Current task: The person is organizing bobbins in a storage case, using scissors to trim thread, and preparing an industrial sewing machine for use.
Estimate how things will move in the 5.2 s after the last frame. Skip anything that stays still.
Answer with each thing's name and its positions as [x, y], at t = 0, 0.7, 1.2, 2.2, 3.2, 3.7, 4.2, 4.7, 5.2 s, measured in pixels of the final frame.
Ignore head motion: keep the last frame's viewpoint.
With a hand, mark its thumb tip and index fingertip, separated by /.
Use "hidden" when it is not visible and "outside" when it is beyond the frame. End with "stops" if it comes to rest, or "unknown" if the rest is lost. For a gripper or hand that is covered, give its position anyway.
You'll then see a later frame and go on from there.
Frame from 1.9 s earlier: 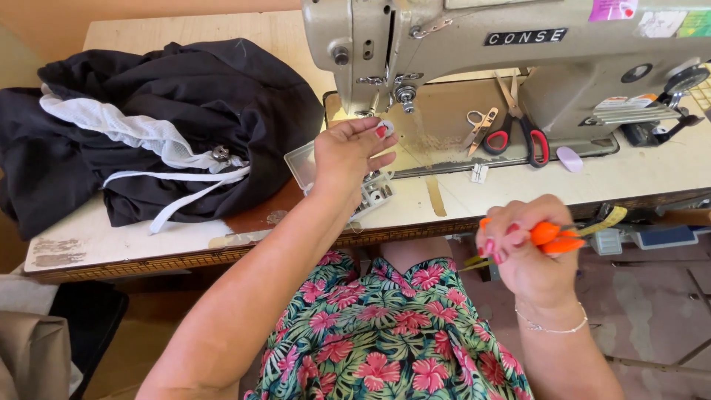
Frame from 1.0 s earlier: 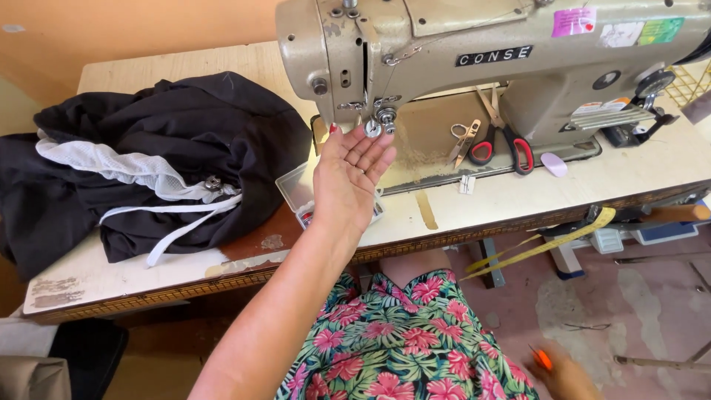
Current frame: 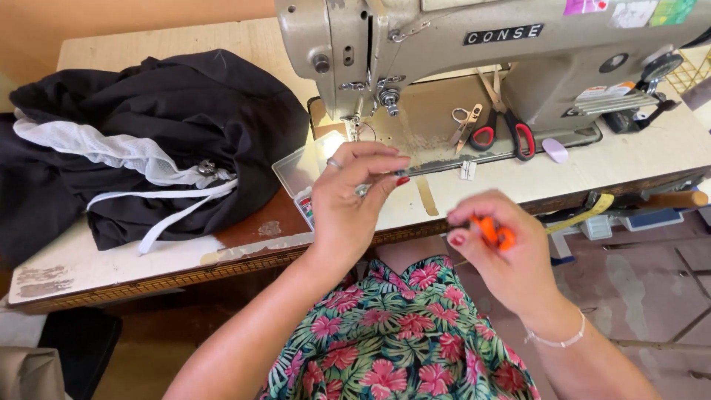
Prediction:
orange thread snips: [494, 233] [485, 204] [460, 189] [482, 192] [427, 195] [416, 233] [410, 239] [495, 315] [441, 222]
small metal bobbin: [400, 173] [395, 188] [399, 194] hidden [383, 195] [378, 216] [381, 227] [374, 225] [383, 214]
left hand: [398, 176]/[405, 162] [389, 186]/[398, 177] [398, 196]/[404, 182] [411, 196]/[433, 191] [385, 196]/[386, 183] [376, 216]/[377, 202] [378, 224]/[376, 221] [370, 223]/[370, 218] [382, 216]/[388, 202]
right hand: [447, 232]/[450, 222] [446, 191]/[450, 199] [427, 184]/[427, 188] [441, 187]/[440, 200] [414, 204]/[406, 188] [408, 234]/[390, 225] [402, 237]/[387, 235] [462, 310]/[473, 291] [397, 218]/[408, 223]

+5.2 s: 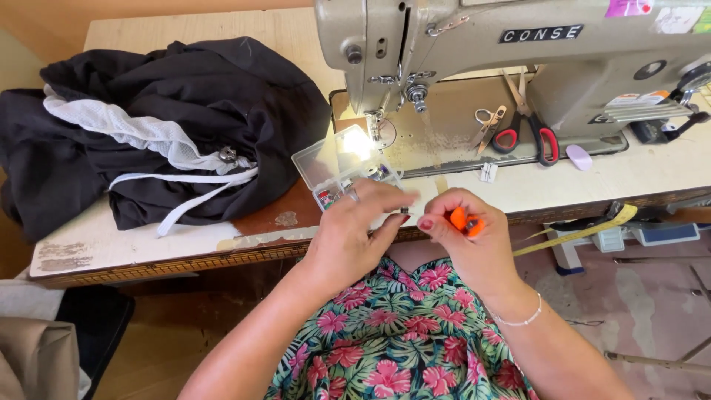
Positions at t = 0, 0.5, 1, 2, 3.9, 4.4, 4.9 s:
orange thread snips: [465, 222] [427, 148] [440, 137] [497, 268] [434, 137] stops
small metal bobbin: [404, 211] [393, 126] [396, 108] [393, 127] hidden hidden hidden
clear plastic bobbin case: [344, 172] [344, 172] [344, 172] [344, 172] [344, 172] [344, 172] [357, 179]
left hand: [403, 213]/[411, 199] [391, 125]/[381, 122] [370, 100]/[383, 104] [396, 139]/[388, 127] [287, 197]/[280, 190] [286, 182]/[286, 178] [304, 145]/[311, 138]
right hand: [416, 216]/[427, 222] [403, 130]/[404, 143] [415, 129]/[419, 138] [473, 287]/[469, 256] unknown

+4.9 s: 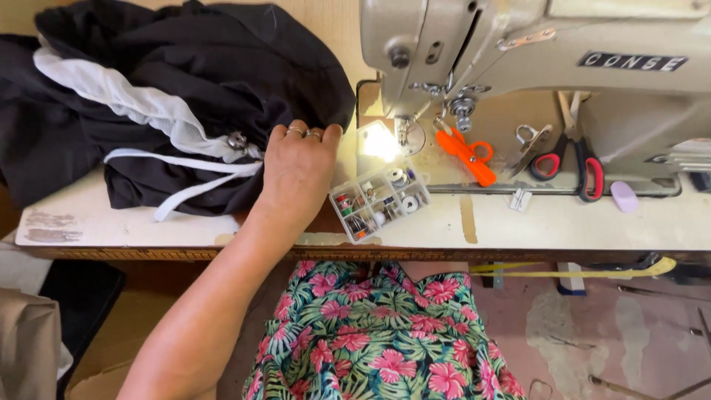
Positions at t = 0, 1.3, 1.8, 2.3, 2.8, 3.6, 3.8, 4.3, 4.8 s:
clear plastic bobbin case: [375, 191] [330, 224] hidden hidden hidden hidden hidden hidden hidden
left hand: [324, 145]/[332, 140] [327, 272]/[321, 222] unknown
right hand: [641, 230]/[636, 213] [454, 215]/[459, 202] [424, 199]/[422, 193] [441, 194]/[445, 188] [438, 187]/[444, 181] [389, 204]/[388, 211] [393, 224]/[411, 244] [421, 211]/[421, 237] [414, 214]/[416, 235]

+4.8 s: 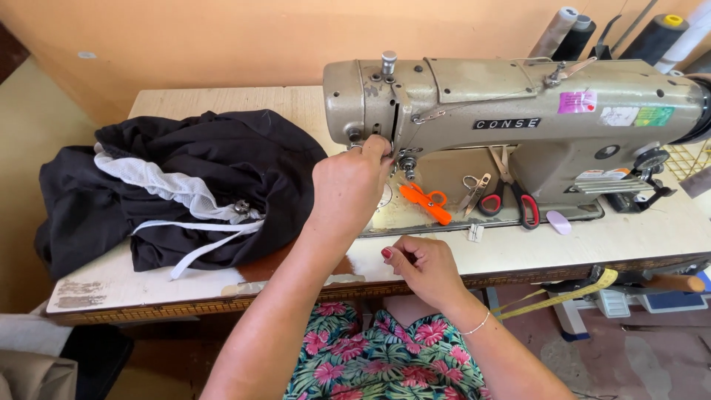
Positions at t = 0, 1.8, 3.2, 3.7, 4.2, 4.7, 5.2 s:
left hand: [385, 166]/[380, 155] outside/[550, 386] [631, 263]/[637, 252] [541, 295]/[565, 283] [547, 286]/[573, 278] [541, 286]/[571, 275] [535, 291]/[563, 278]
right hand: [384, 246]/[389, 265] outside [671, 190]/[659, 187] [668, 168]/[656, 170] [652, 182]/[652, 181] [638, 155]/[664, 159] [680, 173]/[661, 174]

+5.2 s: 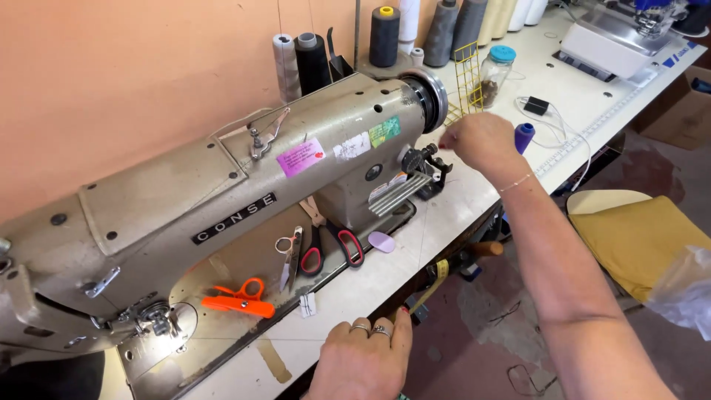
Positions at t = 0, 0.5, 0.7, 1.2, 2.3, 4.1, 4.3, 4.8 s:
left hand: [383, 337]/[400, 309] [385, 334]/[406, 304] [383, 331]/[402, 306] [374, 331]/[397, 299] outside/[243, 394] outside outside outside
right hand: [452, 141]/[442, 147] [436, 146]/[434, 148] [445, 146]/[443, 147] [444, 173]/[452, 165] [441, 183]/[446, 175] [501, 184]/[507, 177] [495, 181]/[501, 171] [494, 182]/[501, 173]

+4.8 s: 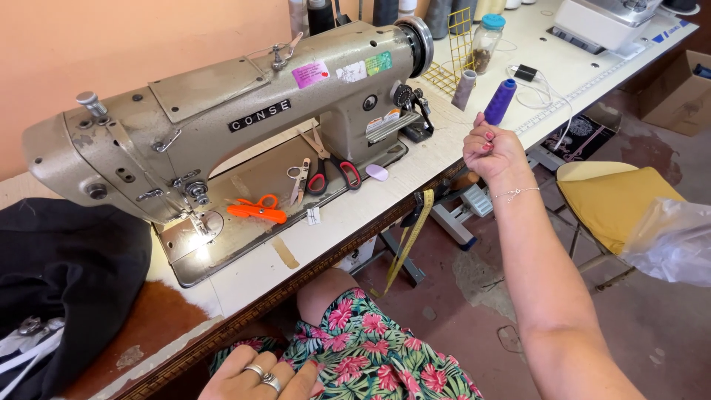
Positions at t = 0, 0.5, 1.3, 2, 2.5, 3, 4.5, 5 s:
left hand: [328, 385]/[309, 366] [328, 366]/[303, 354] [321, 340]/[282, 353] [321, 343]/[288, 358] [294, 343]/[278, 376] [282, 339]/[268, 380] [329, 356]/[286, 373] [321, 360]/[283, 368]
right hand: [475, 125]/[481, 116] [477, 124]/[482, 119] [474, 122]/[477, 121] [471, 125]/[475, 123] [483, 122]/[492, 127] [480, 120]/[487, 121] [468, 133]/[471, 131] [467, 132]/[471, 131]

